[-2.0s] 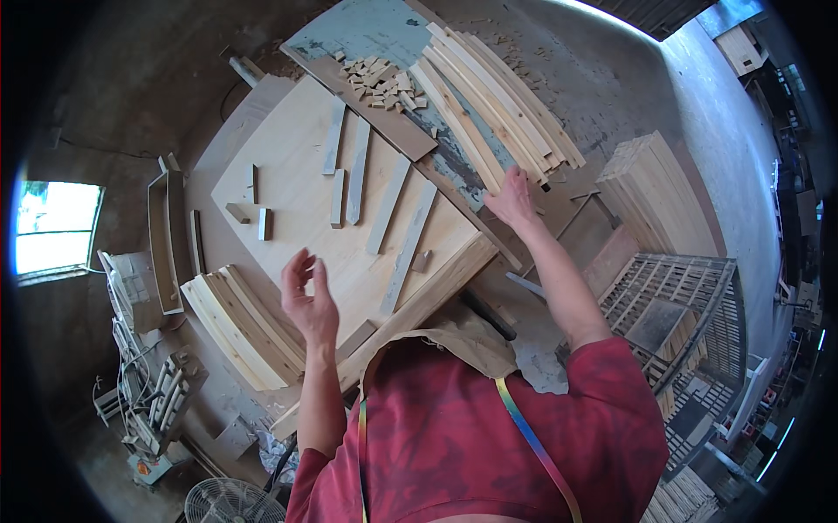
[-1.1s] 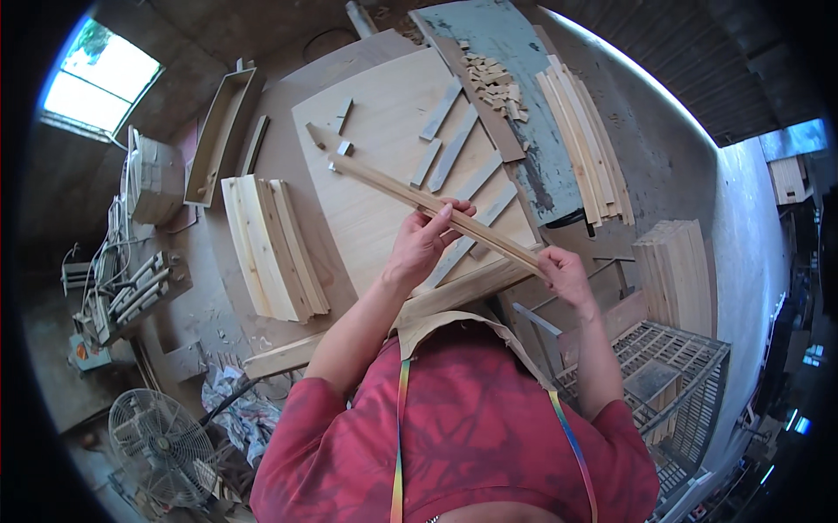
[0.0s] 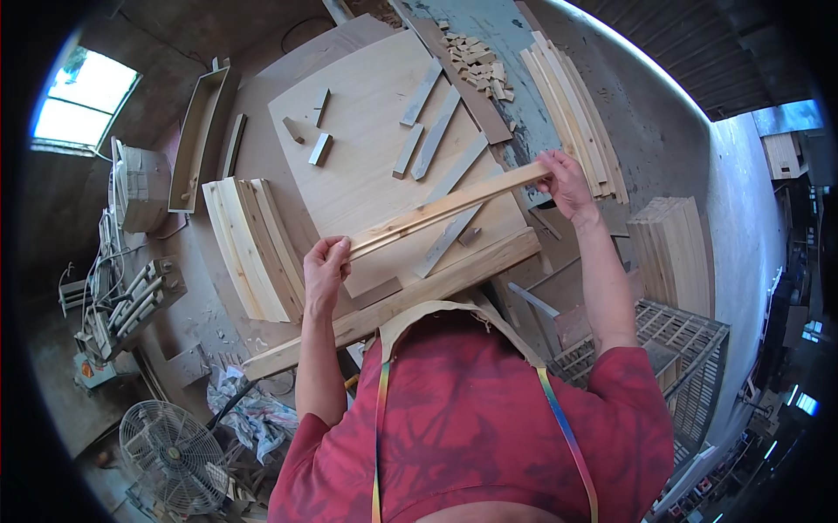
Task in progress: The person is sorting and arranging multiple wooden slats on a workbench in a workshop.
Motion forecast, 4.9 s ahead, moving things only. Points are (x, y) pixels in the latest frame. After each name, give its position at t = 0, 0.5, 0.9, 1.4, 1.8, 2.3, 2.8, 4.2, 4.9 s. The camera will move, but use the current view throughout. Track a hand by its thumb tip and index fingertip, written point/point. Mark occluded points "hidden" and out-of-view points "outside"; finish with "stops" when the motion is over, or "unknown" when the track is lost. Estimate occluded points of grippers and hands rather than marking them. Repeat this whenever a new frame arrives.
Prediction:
bunch of pale wooden slats: (448, 207) (427, 177) (421, 191) (422, 193) (422, 196) (420, 192) (397, 151) (381, 139) (449, 208)
plywood saw sled with angled guides: (384, 170) (384, 170) (384, 170) (384, 170) (384, 170) (384, 170) (361, 127) (383, 180) (383, 180)
left hand: (348, 241)/(351, 245) (355, 235)/(351, 237) (380, 242)/(372, 233) (440, 209)/(432, 182) (439, 209)/(431, 186) (437, 206)/(427, 185) (419, 153)/(409, 138) (404, 173)/(402, 172) (429, 239)/(434, 241)
right hand: (539, 155)/(535, 162) (495, 118)/(496, 109) (480, 116)/(481, 109) (478, 128)/(485, 120) (475, 131)/(482, 123) (489, 149)/(499, 137) (446, 191)/(458, 197) (468, 226)/(473, 208) (547, 158)/(542, 155)

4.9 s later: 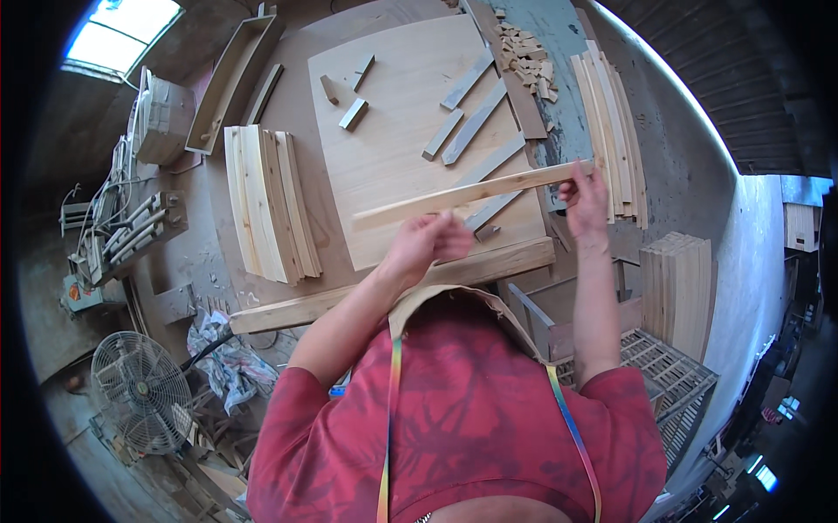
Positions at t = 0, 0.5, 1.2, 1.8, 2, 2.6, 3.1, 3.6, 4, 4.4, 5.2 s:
left hand: (445, 217)/(450, 220) (435, 228)/(433, 220) (429, 239)/(428, 235) (451, 249)/(459, 212) (423, 214)/(421, 184) (456, 243)/(462, 211) (455, 239)/(460, 211) (452, 228)/(458, 206) (448, 229)/(454, 207) (451, 236)/(455, 211) (452, 217)/(445, 211)
right hand: (579, 164)/(575, 161) (567, 125)/(564, 120) (554, 136)/(555, 129) (549, 136)/(553, 131) (546, 135)/(548, 129) (548, 131)/(549, 129) (558, 143)/(549, 129) (562, 142)/(557, 131) (654, 119)/(684, 107) (551, 278)/(557, 271) (511, 167)/(527, 159)

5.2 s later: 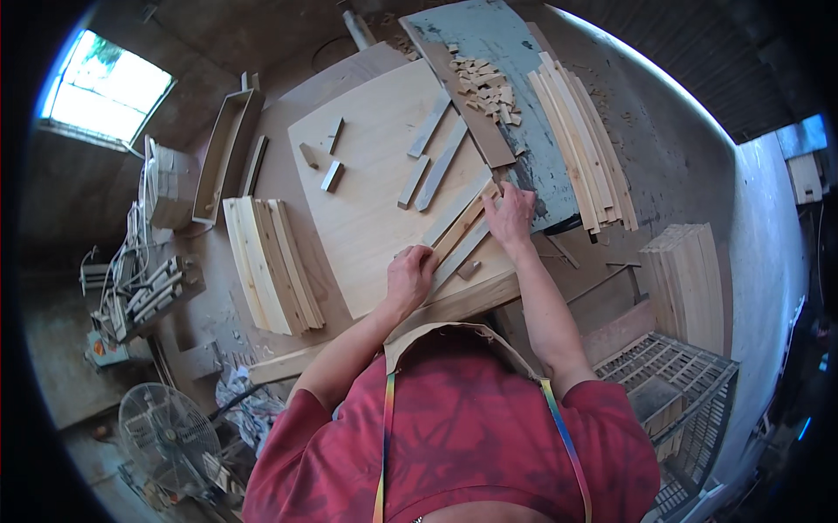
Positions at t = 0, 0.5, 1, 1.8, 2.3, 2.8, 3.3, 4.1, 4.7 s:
bunch of pale wooden slats: (449, 239) (428, 213) (326, 254) (279, 269) hidden hidden hidden hidden hidden
pale wooden slat: hidden hidden hidden (547, 139) (565, 150) (553, 146) (561, 162) (489, 180) (424, 224)
left hand: (434, 257)/(428, 252) (414, 247)/(411, 241) (267, 273)/(260, 270) (226, 295)/(228, 292) (321, 241)/(316, 231) (389, 247)/(388, 238) (436, 234)/(435, 224) (433, 233)/(416, 230) (418, 232)/(408, 227)
right hand: (483, 198)/(498, 187) (449, 173)/(454, 156) (318, 252)/(320, 235) (396, 226)/(398, 210) (578, 212)/(577, 222) (557, 215)/(566, 208) (557, 235)/(562, 228) (517, 207)/(530, 175) (496, 144)/(498, 141)

